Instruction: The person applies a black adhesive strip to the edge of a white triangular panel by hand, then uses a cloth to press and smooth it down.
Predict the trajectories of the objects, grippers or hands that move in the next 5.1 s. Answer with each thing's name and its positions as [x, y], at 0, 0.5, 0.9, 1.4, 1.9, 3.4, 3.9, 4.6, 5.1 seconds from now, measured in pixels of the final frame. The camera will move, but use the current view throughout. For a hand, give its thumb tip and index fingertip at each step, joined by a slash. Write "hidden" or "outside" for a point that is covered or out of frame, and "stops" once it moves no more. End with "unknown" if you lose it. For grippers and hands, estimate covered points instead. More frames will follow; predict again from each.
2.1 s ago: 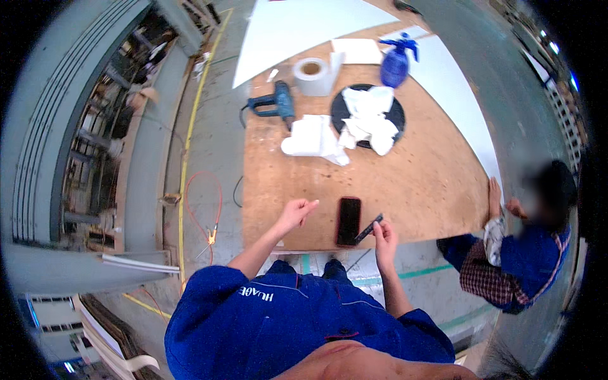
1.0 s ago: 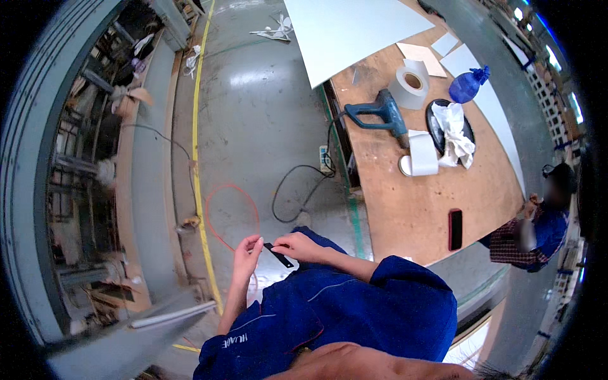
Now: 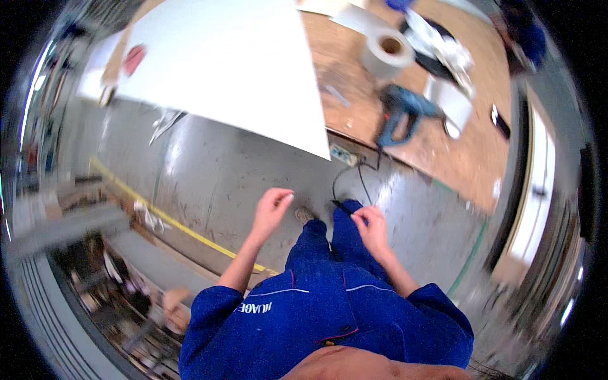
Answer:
black flat blade strip: [344, 208] [333, 187] [324, 170] [323, 166] [323, 166] [325, 157] stops
left hand: [289, 198]/[288, 193] [278, 131]/[276, 100] [270, 146]/[274, 95] unknown
right hand: [353, 218]/[356, 217] [344, 196]/[349, 190] [324, 190]/[331, 179] [320, 187]/[329, 178] [320, 184]/[328, 175] [332, 170]/[335, 169] [333, 167]/[336, 166] [329, 168]/[333, 168] [325, 170]/[329, 171]

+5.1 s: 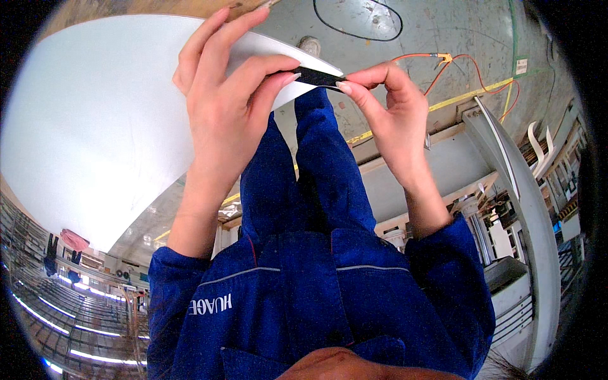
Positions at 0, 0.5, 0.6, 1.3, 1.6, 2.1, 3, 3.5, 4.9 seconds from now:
black flat blade strip: [318, 78] [308, 88] [304, 90] [277, 106] [262, 115] [246, 125] [221, 142] [212, 150] [207, 154]
left hand: [291, 75]/[295, 62] [282, 83]/[288, 74] [278, 85]/[283, 75] [251, 102]/[254, 94] [237, 111]/[239, 104] [221, 124]/[220, 117] [194, 142]/[186, 139] [184, 150]/[178, 147] unknown
right hand: [345, 88]/[353, 81] [334, 99]/[342, 91] [330, 101]/[339, 94] [307, 114]/[313, 111] [293, 122]/[299, 119] [277, 131]/[283, 127] [251, 145]/[260, 142] [241, 153]/[249, 151] [221, 166]/[227, 163]

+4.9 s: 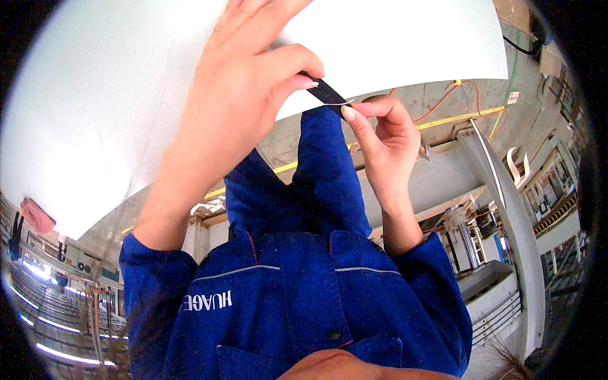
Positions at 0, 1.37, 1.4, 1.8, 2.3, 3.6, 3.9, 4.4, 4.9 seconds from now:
black flat blade strip: [328, 94] [254, 120] [252, 120] [233, 131] [210, 143] [168, 165] [173, 165] [155, 173] [138, 183]
right hand: [347, 111]/[355, 111] [285, 131]/[294, 131] [283, 132]/[292, 131] [266, 140]/[275, 140] [245, 149]/[253, 148] [200, 167]/[204, 167] [200, 163]/[206, 164] [184, 173]/[189, 173] [164, 184]/[169, 184]

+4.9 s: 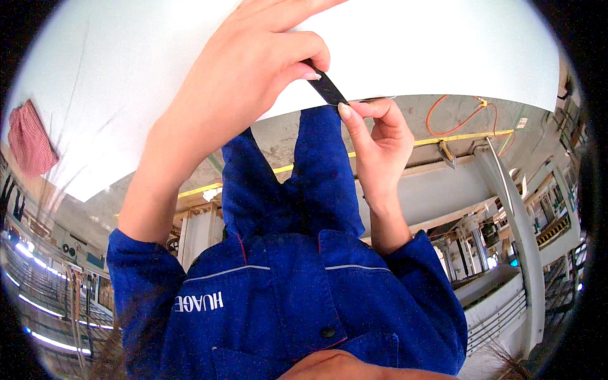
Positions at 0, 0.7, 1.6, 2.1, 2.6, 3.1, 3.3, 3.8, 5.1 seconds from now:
black flat blade strip: [327, 88] [277, 99] [221, 119] [194, 135] [146, 157] [161, 146] [156, 149] [153, 151] [127, 162]
left hand: [323, 70]/[311, 57] [259, 82]/[248, 74] [198, 106]/[184, 100] [166, 126]/[154, 124] [141, 140]/[132, 137] [131, 144]/[127, 141] [130, 146]/[126, 145] [126, 149]/[118, 144] [101, 148]/[103, 134]
right hand: [343, 109]/[352, 110] [301, 118]/[311, 119] [250, 133]/[258, 132] [230, 146]/[233, 144] unknown

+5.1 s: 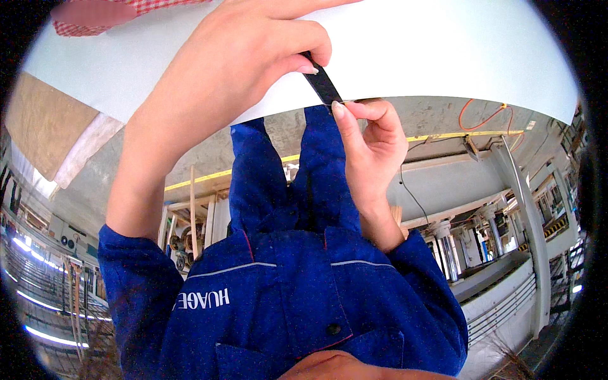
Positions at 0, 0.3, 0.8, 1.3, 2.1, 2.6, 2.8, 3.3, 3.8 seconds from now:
black flat blade strip: [323, 85] [304, 86] [271, 93] [248, 102] [219, 109] [219, 109] [247, 91] [254, 90] [222, 108]
left hand: [304, 45]/[311, 30] [288, 63]/[292, 46] [251, 66]/[258, 44] [218, 88]/[228, 71] [187, 97]/[193, 75] [183, 99]/[186, 71] [181, 99]/[170, 62] [199, 108]/[154, 50] [164, 104]/[171, 81]
right hand: [336, 109]/[346, 111] [322, 111]/[333, 111] [293, 115]/[303, 116] [274, 122]/[284, 122] [250, 127]/[260, 126] [253, 130]/[262, 127] [264, 125]/[274, 122] [271, 125]/[281, 121] [262, 131]/[271, 127]

